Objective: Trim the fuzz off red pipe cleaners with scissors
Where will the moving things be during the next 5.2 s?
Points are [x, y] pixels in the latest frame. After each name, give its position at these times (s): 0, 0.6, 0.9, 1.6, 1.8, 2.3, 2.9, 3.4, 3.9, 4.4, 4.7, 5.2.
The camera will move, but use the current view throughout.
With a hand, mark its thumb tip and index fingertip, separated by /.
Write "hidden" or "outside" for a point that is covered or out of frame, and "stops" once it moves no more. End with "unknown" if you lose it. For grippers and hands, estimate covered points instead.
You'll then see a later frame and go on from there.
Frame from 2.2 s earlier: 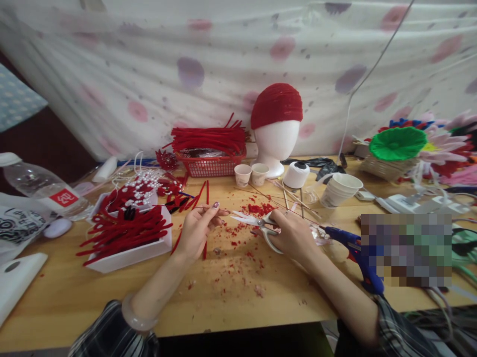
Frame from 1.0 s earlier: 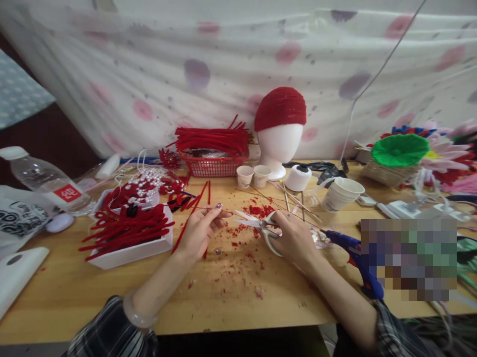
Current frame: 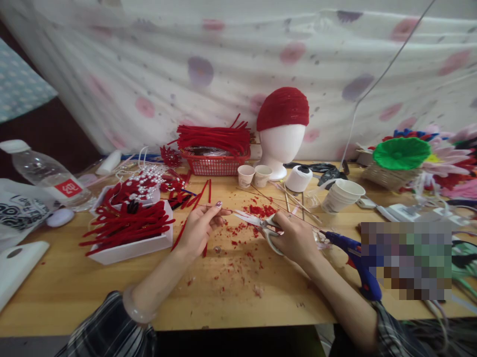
white-handled scissors: [263, 224] [263, 225] [261, 226] [260, 228] [261, 229] [260, 229] [260, 228] [260, 228] [260, 228] [263, 224] [274, 211] [260, 230]
thin trimmed pipe cleaner wire: [223, 208] [222, 209] [222, 213] [221, 214] [221, 213] [221, 213] [221, 213] [221, 212] [222, 214] [222, 214] [228, 209] [225, 186]
left hand: [222, 205]/[220, 209] [224, 205]/[219, 211] [230, 210]/[226, 217] [231, 211]/[227, 216] [231, 211]/[227, 217] [229, 211]/[226, 216] [228, 210]/[226, 217] [226, 208]/[224, 218] [226, 207]/[225, 218] [224, 207]/[223, 217] [214, 201]/[212, 208] [229, 179]/[223, 189]
right hand: [268, 226]/[274, 230] [266, 228]/[272, 227] [264, 229]/[269, 229] [261, 230]/[272, 233] [261, 230]/[273, 234] [259, 233]/[271, 233] [259, 232]/[272, 234] [260, 231]/[274, 235] [261, 231]/[270, 232] [262, 229]/[277, 233] [268, 220]/[281, 221] [261, 219]/[256, 234]

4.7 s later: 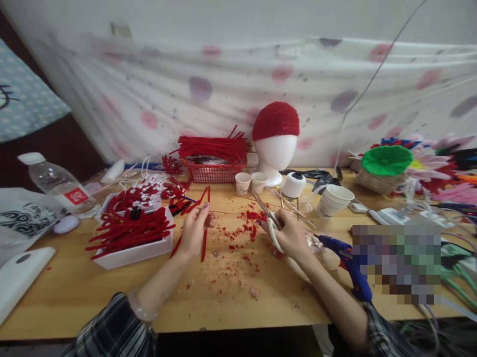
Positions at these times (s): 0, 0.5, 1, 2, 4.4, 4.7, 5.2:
white-handled scissors: [268, 215] [255, 234] [251, 238] [250, 234] [259, 223] [262, 218] [270, 215]
thin trimmed pipe cleaner wire: [226, 213] [222, 192] hidden hidden hidden hidden hidden
fuzzy red pipe cleaner: [206, 227] [206, 227] [206, 227] [206, 227] [206, 227] [206, 227] [211, 212]
left hand: [212, 206]/[210, 213] [225, 186]/[220, 195] [287, 194]/[284, 206] [276, 206]/[275, 210] unknown
right hand: [263, 224]/[275, 225] [257, 223]/[251, 237] [252, 229]/[251, 244] [251, 236]/[247, 244] [263, 225]/[255, 233] [266, 221]/[258, 227] [267, 215]/[263, 224]

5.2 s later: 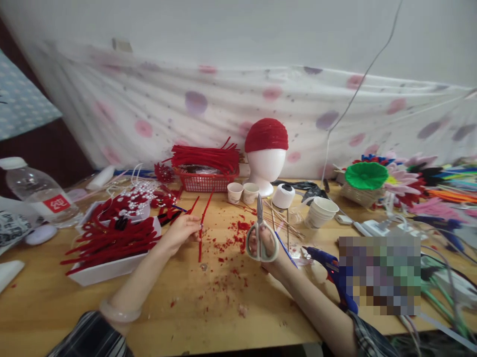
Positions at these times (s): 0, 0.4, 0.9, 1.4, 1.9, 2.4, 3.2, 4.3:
white-handled scissors: [260, 227] [247, 233] [251, 234] [352, 223] [311, 217] [265, 214] [342, 176] [286, 203]
fuzzy red pipe cleaner: [202, 223] [225, 232] [223, 230] [295, 224] [267, 205] [227, 195] [269, 194] [253, 228]
left hand: [202, 228]/[204, 227] [230, 237]/[232, 234] [217, 225]/[218, 221] [209, 217]/[207, 213] [223, 230]/[221, 226] [240, 192]/[243, 203] [237, 212]/[235, 221] [230, 210]/[233, 214]
right hand: [257, 227]/[254, 236] [232, 257]/[246, 251] [240, 255]/[248, 248] [324, 245]/[328, 248] [287, 231]/[292, 228] [247, 227]/[261, 224] [305, 177]/[315, 186] [272, 200]/[273, 205]

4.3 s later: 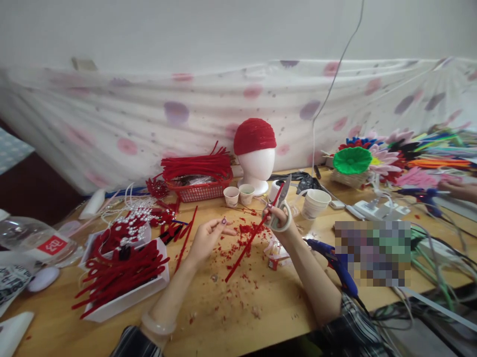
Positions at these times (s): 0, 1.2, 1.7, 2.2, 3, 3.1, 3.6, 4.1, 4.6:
white-handled scissors: [280, 205] [267, 212] [260, 214] [262, 212] [258, 216] [258, 216] [254, 215] [251, 214] [247, 219]
fuzzy red pipe cleaner: [253, 235] [227, 225] [215, 237] [214, 234] [205, 234] [205, 234] [198, 232] [190, 232] [186, 233]
left hand: [229, 222]/[232, 224] [209, 231]/[211, 226] [220, 233]/[220, 236] [214, 230]/[215, 234] [220, 233]/[219, 234] [218, 232]/[219, 233] [211, 231]/[211, 230] [200, 230]/[198, 235] [201, 232]/[200, 235]
right hand: [267, 205]/[269, 207] [264, 211]/[262, 212] [251, 216]/[251, 218] [255, 215]/[253, 215] [250, 217]/[249, 219] [250, 215]/[247, 218] unknown

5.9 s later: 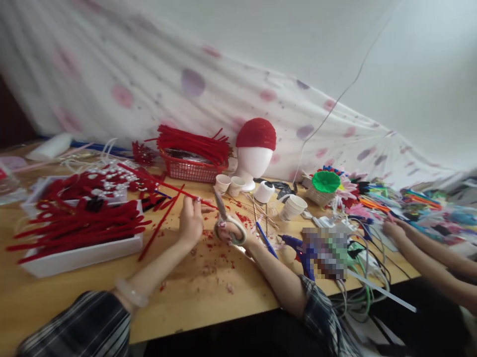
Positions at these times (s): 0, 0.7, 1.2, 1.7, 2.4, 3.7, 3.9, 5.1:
white-handled scissors: [225, 218] [300, 284] [268, 252] [254, 246] [239, 246] stops
fuzzy red pipe cleaner: [170, 186] [178, 185] [201, 196] [199, 198] [196, 205] [190, 199] stops
left hand: [201, 198]/[201, 203] [198, 198]/[203, 205] [208, 201]/[212, 207] [216, 211]/[213, 211] [210, 214]/[204, 214] [212, 221]/[210, 218] stops
right hand: [218, 221]/[211, 224] [303, 277]/[297, 303] [257, 268]/[267, 269] [252, 255]/[259, 252] [242, 249]/[246, 247] [240, 250]/[247, 249] stops

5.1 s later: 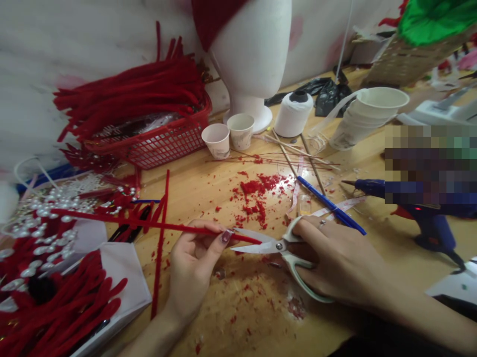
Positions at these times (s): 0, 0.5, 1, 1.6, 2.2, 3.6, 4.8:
fuzzy red pipe cleaner: [160, 225] [158, 226] [153, 225] [154, 224] [142, 222] [153, 218] [161, 220]
left hand: [224, 235]/[218, 232] [219, 230]/[213, 226] [219, 229]/[213, 225] [219, 229]/[214, 225] [212, 226]/[205, 222] [212, 223]/[205, 221] [216, 225]/[204, 220]
right hand: [287, 252]/[299, 248] [290, 250]/[300, 247] [293, 247]/[298, 242] [293, 245]/[300, 241] [292, 244]/[301, 242] [293, 246]/[301, 247] [291, 255]/[311, 252]

